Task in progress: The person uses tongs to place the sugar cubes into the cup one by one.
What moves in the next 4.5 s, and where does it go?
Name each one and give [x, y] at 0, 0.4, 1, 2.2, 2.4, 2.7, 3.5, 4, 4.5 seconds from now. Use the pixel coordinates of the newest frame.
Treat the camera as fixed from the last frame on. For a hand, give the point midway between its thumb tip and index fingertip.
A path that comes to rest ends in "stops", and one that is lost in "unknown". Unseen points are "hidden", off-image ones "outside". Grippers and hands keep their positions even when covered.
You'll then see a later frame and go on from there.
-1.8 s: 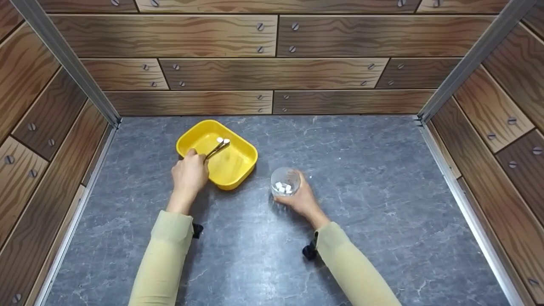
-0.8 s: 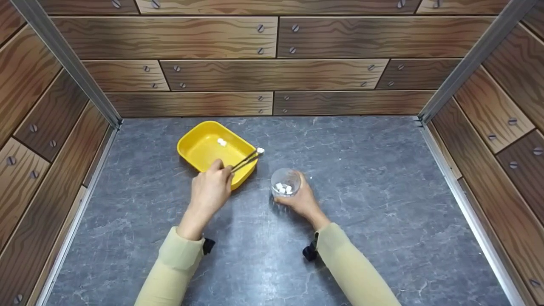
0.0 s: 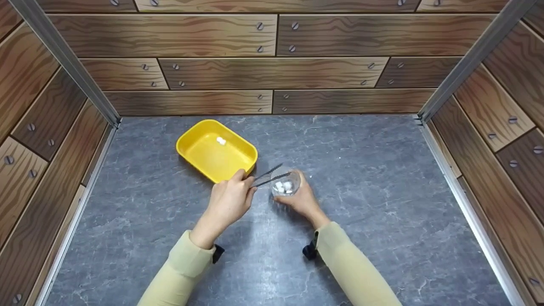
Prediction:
metal tongs: [265, 178] [255, 174] [229, 164] [213, 155] [212, 154] [211, 155] [213, 151] stops
left hand: [263, 189] [254, 185] [231, 174] [213, 167] [213, 167] [212, 167] [213, 163] stops

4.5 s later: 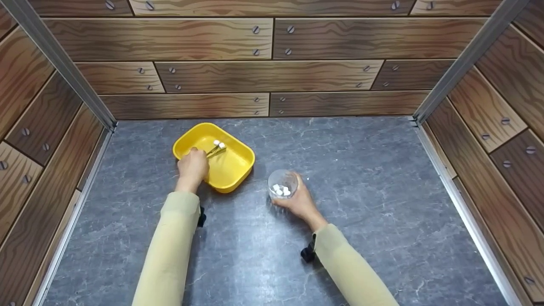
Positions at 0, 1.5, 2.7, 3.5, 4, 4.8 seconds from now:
metal tongs: [212, 153] [209, 154] [212, 156] [241, 163] [261, 176] [238, 172]
white sugar cube: [222, 145] [218, 147] [225, 144] [260, 148] [281, 165] [282, 185]
left hand: [213, 164] [209, 167] [214, 171] [240, 176] [256, 187] [240, 183]

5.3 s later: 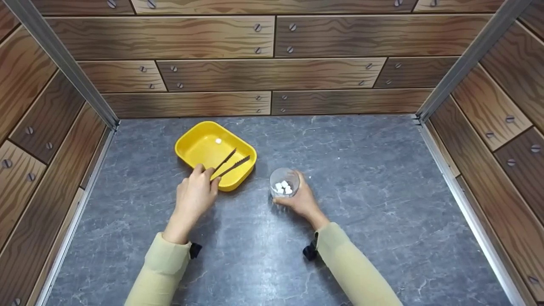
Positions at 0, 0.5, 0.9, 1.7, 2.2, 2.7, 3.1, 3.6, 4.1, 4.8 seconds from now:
metal tongs: [224, 167] [213, 166] [208, 162] [206, 155] [208, 151] [210, 147] [210, 147] [208, 148] [206, 150] [208, 153]
left hand: [227, 177] [215, 178] [210, 174] [207, 166] [209, 162] [211, 158] [211, 157] [209, 159] [206, 164] [210, 167]

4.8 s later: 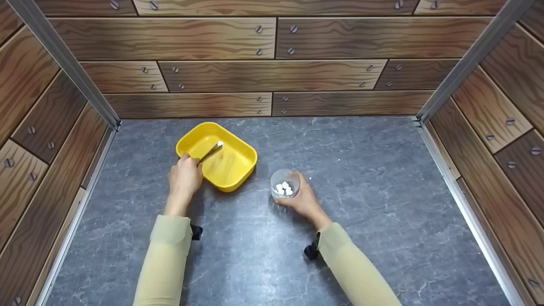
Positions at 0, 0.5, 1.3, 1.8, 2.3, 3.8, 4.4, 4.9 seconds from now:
metal tongs: [208, 154] [208, 158] [228, 164] [251, 172] [261, 178] [188, 176] [167, 183] [167, 191]
white sugar cube: [220, 144] [220, 146] [244, 150] [270, 158] [282, 168] hidden hidden hidden
left hand: [211, 167] [210, 172] [227, 178] [246, 186] [257, 191] [193, 190] [174, 197] [174, 202]

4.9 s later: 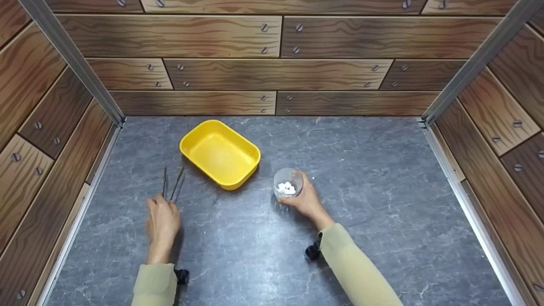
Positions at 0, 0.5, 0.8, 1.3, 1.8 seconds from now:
left hand: [177, 199] [182, 201] [185, 204] [188, 210] [188, 205]

